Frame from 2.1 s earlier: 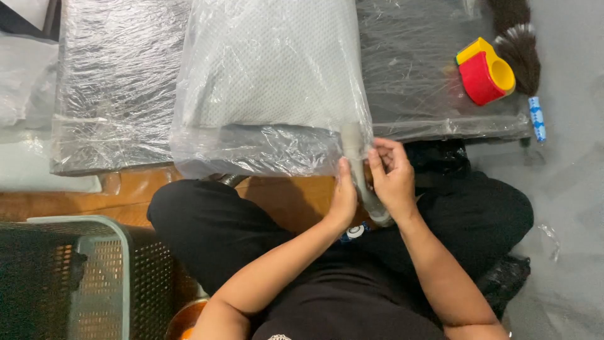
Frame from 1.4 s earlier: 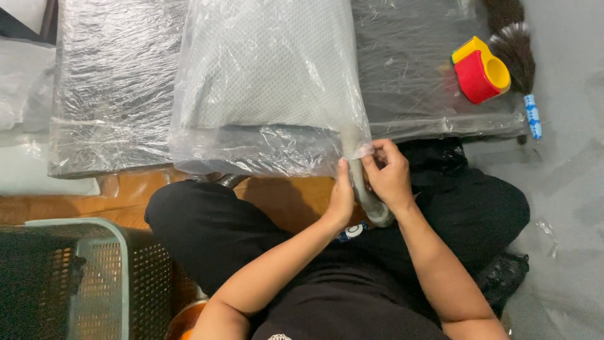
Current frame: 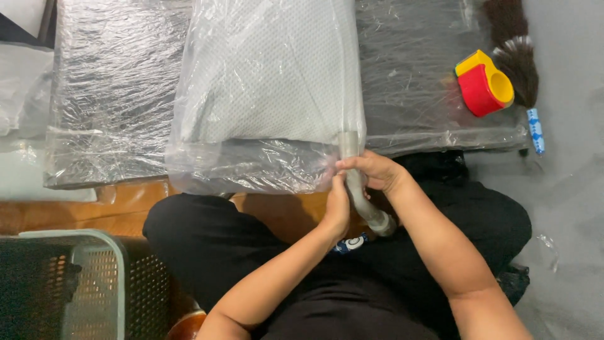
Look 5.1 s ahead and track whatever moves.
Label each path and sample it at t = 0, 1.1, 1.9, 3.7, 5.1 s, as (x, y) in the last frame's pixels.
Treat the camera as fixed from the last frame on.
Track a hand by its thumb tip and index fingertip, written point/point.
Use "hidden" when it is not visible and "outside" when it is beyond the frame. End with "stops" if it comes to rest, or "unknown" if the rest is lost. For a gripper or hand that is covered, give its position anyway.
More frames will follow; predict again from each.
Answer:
grey vacuum hose nozzle: (356, 189) (356, 189) (356, 180) (349, 149) (359, 182)
white pillow in clear plastic bag: (271, 77) (275, 56) (279, 56) (251, 118) (282, 82)
left hand: (342, 169)/(361, 185) (342, 172)/(357, 176) (348, 198)/(341, 187) outside (159, 189)/(139, 215)
right hand: (341, 165)/(342, 160) (344, 158)/(336, 167) (342, 158)/(340, 159) (326, 113)/(320, 115) (340, 155)/(346, 158)

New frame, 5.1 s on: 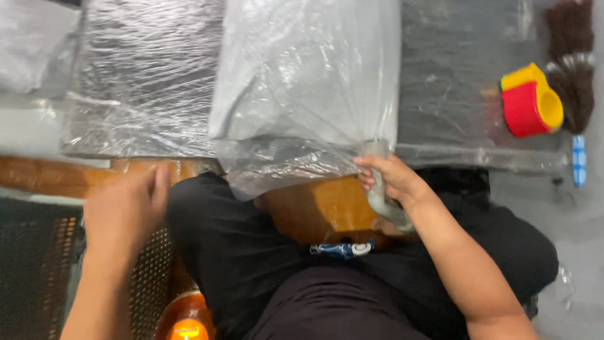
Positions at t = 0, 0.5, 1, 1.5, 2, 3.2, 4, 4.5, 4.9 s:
white pillow in clear plastic bag: (308, 74) (312, 71) (306, 63) (307, 54) stops
right hand: (360, 161)/(366, 164) (356, 162)/(357, 163) (354, 163)/(360, 165) (353, 166)/(357, 166) (353, 167)/(353, 168) (354, 174)/(355, 176) stops

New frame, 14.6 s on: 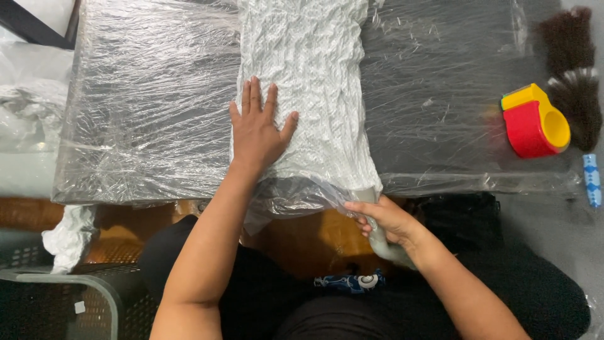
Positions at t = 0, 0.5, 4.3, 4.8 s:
grey vacuum hose nozzle: (376, 235) (376, 235) (382, 216) (385, 206)
white pillow in clear plastic bag: (302, 95) (302, 96) (320, 92) (321, 85)
right hand: (346, 205)/(356, 212) (346, 205)/(356, 213) (351, 202)/(363, 207) (354, 192)/(367, 197)

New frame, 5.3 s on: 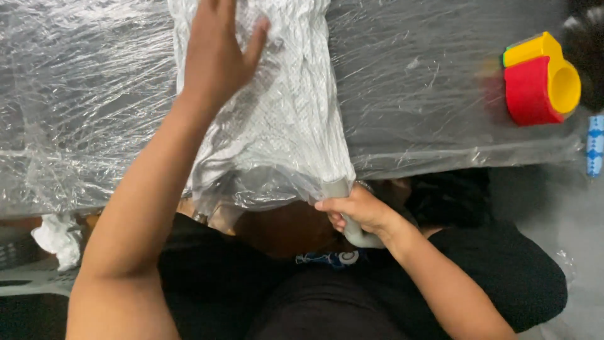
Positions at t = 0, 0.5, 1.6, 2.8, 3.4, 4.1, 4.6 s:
grey vacuum hose nozzle: (349, 224) (351, 238) (351, 251) (349, 247) stops
white pillow in clear plastic bag: (261, 85) (258, 105) (254, 112) (257, 100) stops
left hand: (266, 23)/outside (360, 254)/(351, 237) (345, 230)/(369, 250) (357, 242)/(366, 256) (369, 247)/(363, 246) stops
right hand: (323, 207)/(325, 205) (319, 214)/(338, 224) (325, 213)/(326, 225) (322, 214)/(336, 221) (325, 209)/(336, 219) (324, 198)/(337, 214) (324, 199)/(333, 213)

